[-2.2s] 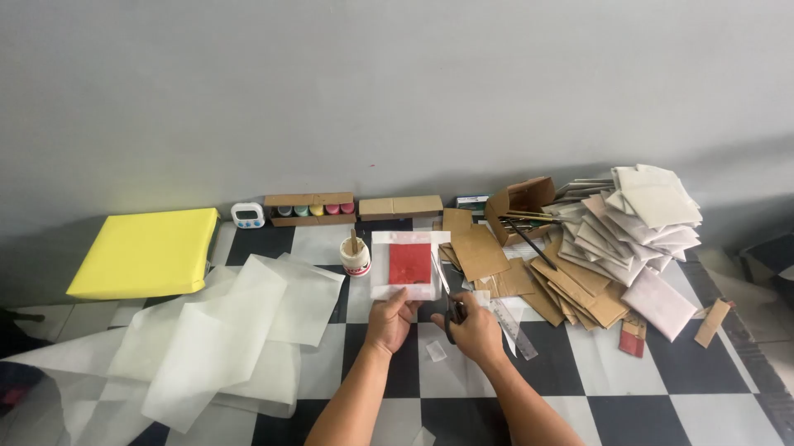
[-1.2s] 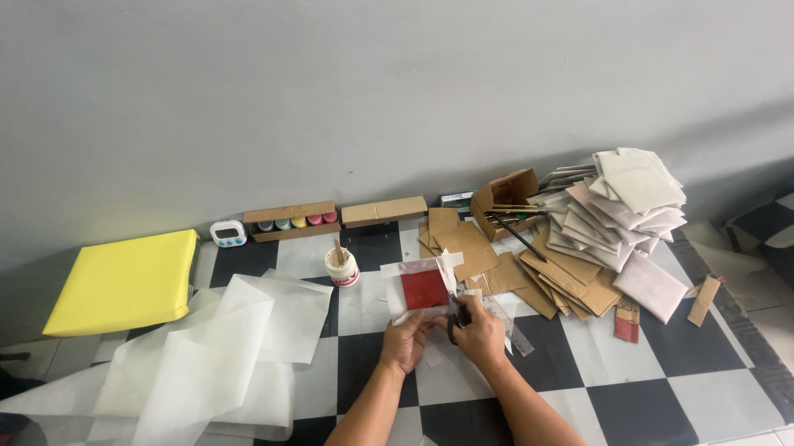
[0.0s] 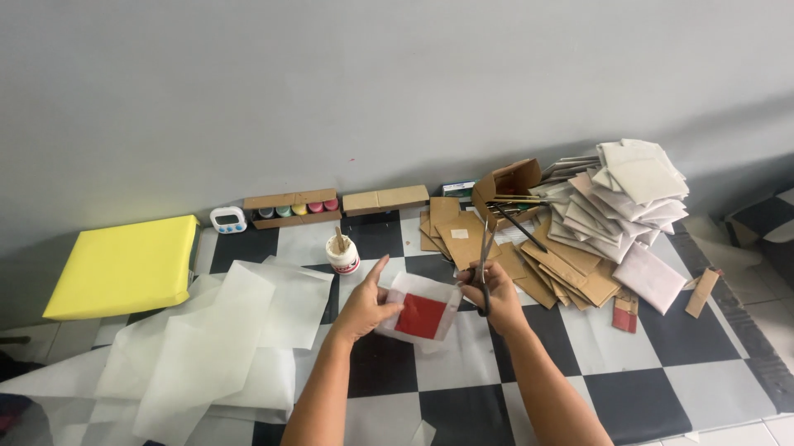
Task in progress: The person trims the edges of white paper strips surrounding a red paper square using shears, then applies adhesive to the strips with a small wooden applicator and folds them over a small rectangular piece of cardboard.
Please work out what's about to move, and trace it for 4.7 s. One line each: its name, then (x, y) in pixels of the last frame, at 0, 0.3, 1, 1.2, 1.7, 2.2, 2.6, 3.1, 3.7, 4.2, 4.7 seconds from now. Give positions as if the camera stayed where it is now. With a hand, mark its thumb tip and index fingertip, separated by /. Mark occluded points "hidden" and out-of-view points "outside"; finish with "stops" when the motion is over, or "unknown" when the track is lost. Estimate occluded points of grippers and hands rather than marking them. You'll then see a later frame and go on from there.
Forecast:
red square card with white paper border: (419, 315) (412, 300) (432, 245) (422, 250) (416, 250) (388, 238) (394, 241) (400, 240) stops
black-handled scissors: (481, 269) (476, 272) (477, 267) (469, 273) (461, 274) (455, 293) (450, 295) (451, 295) (453, 294) stops
left hand: (402, 313)/(391, 258) (392, 289)/(370, 248) (447, 296)/(441, 291) (438, 281)/(444, 286) (426, 277)/(430, 280) (392, 261)/(391, 264) (396, 261)/(397, 261) (402, 260)/(402, 259) stops
right hand: (457, 289)/(468, 265) (455, 288)/(461, 263) (450, 264)/(473, 260) (441, 270)/(463, 266) (429, 282)/(446, 274) (459, 312)/(460, 283) (458, 307)/(451, 283) (462, 305)/(453, 286) (469, 305)/(459, 291) (473, 306)/(461, 290) (460, 307)/(464, 286)

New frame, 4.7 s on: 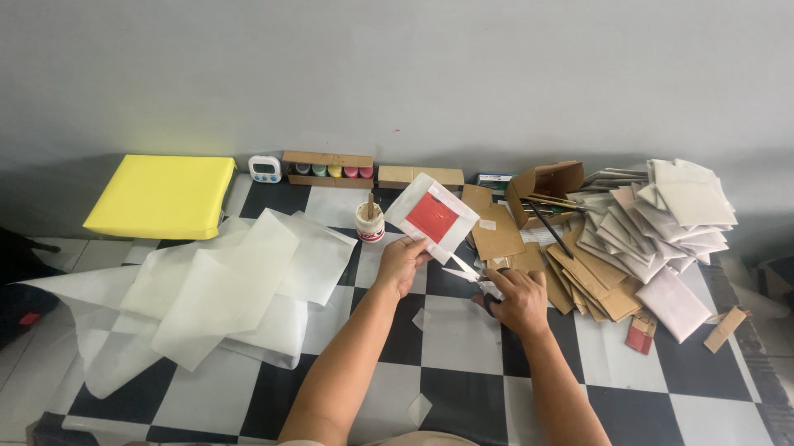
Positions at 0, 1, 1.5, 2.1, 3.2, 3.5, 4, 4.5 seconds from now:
red square card with white paper border: (432, 217) (419, 228) (404, 230) (409, 233) (413, 233) (413, 233) (411, 232) (428, 238)
black-handled scissors: (478, 279) (498, 249) (468, 292) (473, 284) (477, 288) (477, 288) (478, 289) (493, 249)
left hand: (433, 234)/(433, 233) (406, 229)/(411, 226) (389, 234)/(395, 228) (394, 237)/(400, 228) (399, 233)/(402, 225) (397, 233)/(402, 226) (396, 233)/(398, 224) (420, 243)/(421, 238)
right hand: (477, 293)/(485, 273) (480, 271)/(481, 250) (484, 310)/(449, 303) (487, 302)/(453, 293) (488, 306)/(468, 307) (489, 309)/(469, 309) (475, 311)/(466, 310) (464, 255)/(476, 243)

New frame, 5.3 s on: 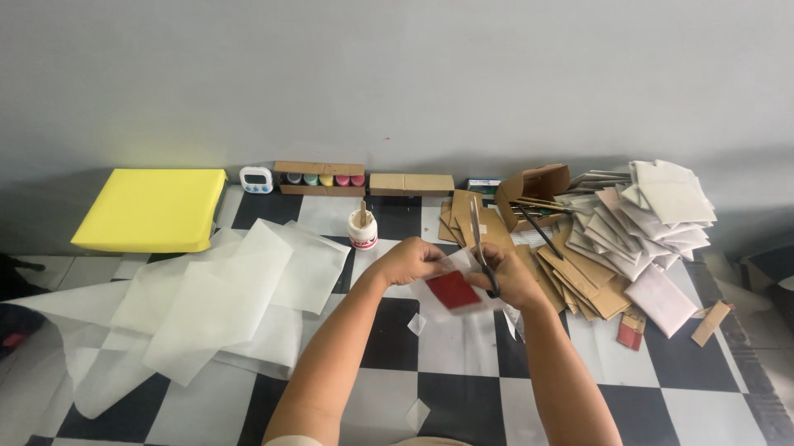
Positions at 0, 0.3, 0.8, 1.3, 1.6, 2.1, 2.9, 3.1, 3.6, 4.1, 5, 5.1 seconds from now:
red square card with white paper border: (453, 289) (441, 268) (445, 276) (449, 285) (450, 287) (452, 286) (449, 264) (448, 269) (456, 229) (447, 234) (411, 224) (413, 223)
black-handled scissors: (480, 254) (488, 266) (481, 273) (485, 276) (485, 277) (486, 280) (509, 256) (506, 255) (510, 249) (506, 249) (477, 274) (484, 272)
left hand: (450, 273)/(452, 270) (433, 253)/(436, 250) (444, 263)/(448, 254) (447, 269)/(453, 260) (448, 271)/(454, 262) (451, 273)/(457, 264) (428, 247)/(429, 232) (432, 251)/(433, 235) (452, 277)/(446, 279) (444, 262)/(440, 260) (418, 239)/(423, 238) (421, 241)/(424, 240)
right hand: (456, 285)/(462, 265) (480, 300)/(497, 268) (483, 300)/(486, 275) (480, 304)/(493, 279) (480, 304)/(489, 282) (479, 303)/(490, 287) (476, 277)/(489, 256) (471, 273)/(486, 257) (478, 250)/(496, 251) (464, 250)/(485, 248) (462, 300)/(474, 268) (470, 299)/(480, 267)

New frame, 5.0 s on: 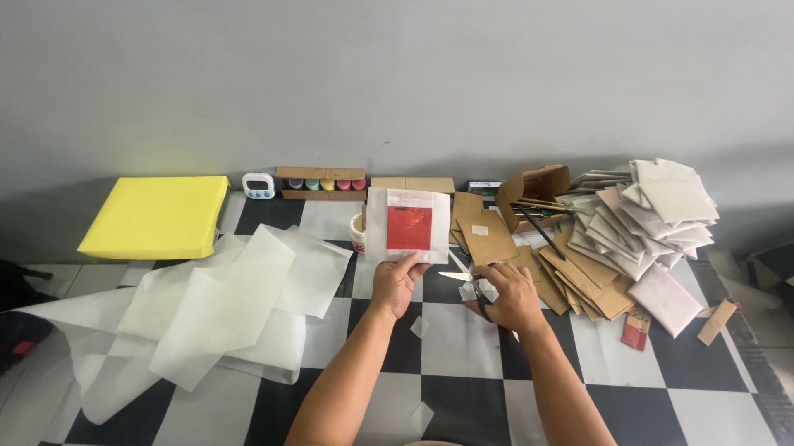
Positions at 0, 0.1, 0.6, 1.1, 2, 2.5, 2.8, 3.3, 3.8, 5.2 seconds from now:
red square card with white paper border: (409, 228) (412, 227) (398, 225) (403, 225) (410, 224) (415, 248) (410, 282) (398, 289) stops
black-handled scissors: (473, 279) (479, 277) (465, 278) (450, 279) (456, 275) (497, 272) (504, 271) (493, 270) stops
white glue jar with red label: (359, 234) (359, 234) (359, 234) (359, 234) (359, 234) (359, 234) (359, 234) (359, 234) (360, 233) (409, 249)
small wooden applicator stick: (362, 218) (362, 218) (362, 218) (362, 218) (362, 218) (362, 218) (362, 218) (362, 218) (361, 217) (428, 266)
left hand: (417, 244)/(422, 242) (420, 245)/(423, 243) (411, 235)/(422, 234) (420, 244)/(427, 244) (429, 243)/(436, 242) (423, 268)/(421, 270) (400, 296)/(401, 286) (376, 275)/(373, 260) (380, 250)/(339, 224) (411, 258)/(415, 242)
right hand: (463, 303)/(474, 270) (471, 302)/(480, 269) (457, 304)/(464, 273) (442, 301)/(453, 278) (448, 298)/(461, 280) (496, 300)/(498, 273) (513, 304)/(511, 274) (526, 287)/(528, 271) (484, 264)/(484, 256) (438, 274)/(437, 274)

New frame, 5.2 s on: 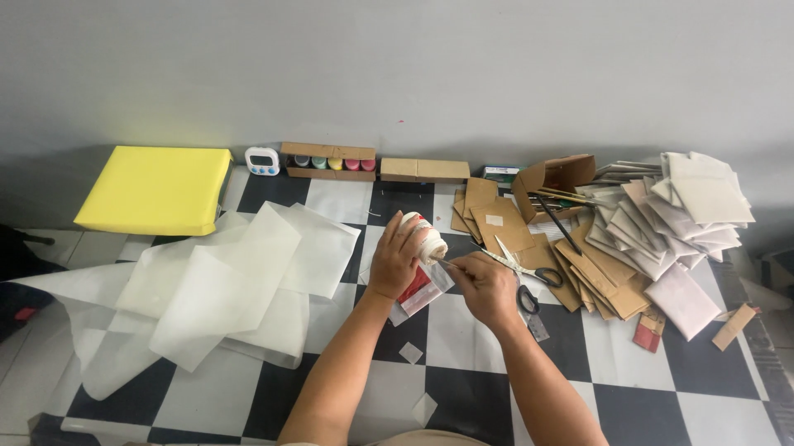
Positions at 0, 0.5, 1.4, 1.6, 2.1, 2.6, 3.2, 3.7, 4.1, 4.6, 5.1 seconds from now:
red square card with white paper border: (416, 284) (416, 284) (408, 284) (401, 282) (402, 281) (403, 285) (399, 280) (408, 297) (417, 282) (423, 300) (429, 304)
white glue jar with red label: (422, 239) (398, 228) (383, 223) stops
small wooden applicator stick: (443, 261) (461, 255) (444, 253) (450, 264) (451, 249) (458, 250) (455, 244) (461, 242) (452, 232) (424, 249) (427, 250)
left hand: (421, 247)/(427, 231) (400, 241)/(388, 212) (416, 305)/(398, 266) (407, 303)/(400, 261) (420, 304)/(402, 263) (419, 304)/(403, 264) (409, 278)/(401, 263) (407, 275)/(399, 265) (399, 276)/(395, 248) (406, 281)/(400, 250) (409, 284)/(405, 253)
right hand: (451, 267)/(450, 268) (489, 259)/(489, 262) (465, 247)/(466, 242) (468, 252)/(472, 248) (466, 248)/(473, 232) (475, 246)/(486, 235) (476, 242)/(482, 236) (481, 240)/(488, 235) (478, 238)/(488, 237) (454, 252)/(462, 253) (454, 251)/(463, 254)

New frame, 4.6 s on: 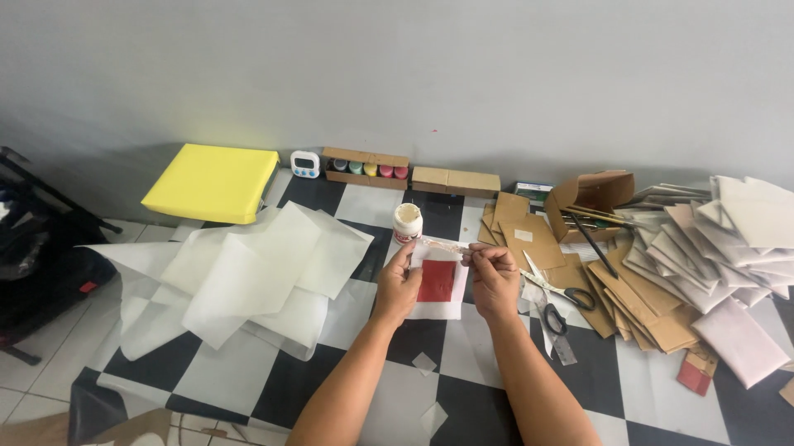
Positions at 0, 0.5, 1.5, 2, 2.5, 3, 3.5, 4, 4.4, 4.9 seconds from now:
red square card with white paper border: (434, 281) (438, 283) (434, 285) (428, 277) (431, 278) (420, 273) (424, 277) (417, 276) stops
small wooden applicator stick: (444, 247) (447, 247) (446, 248) (454, 246) (457, 244) (470, 237) (464, 242) (481, 235) (464, 238) (467, 237)
left hand: (422, 273)/(420, 242) (425, 275)/(424, 245) (422, 277)/(421, 248) (412, 270)/(409, 242) (413, 271)/(415, 245) (402, 268)/(398, 243) (406, 274)/(406, 248) (399, 272)/(397, 247) stops
right hand: (475, 254)/(483, 255) (476, 254)/(484, 256) (472, 254)/(481, 256) (480, 252)/(489, 254) (482, 252)/(490, 254) (492, 247)/(502, 250) (488, 249)/(497, 250) (504, 246)/(513, 248) (490, 248)/(498, 250) (491, 248)/(501, 251)

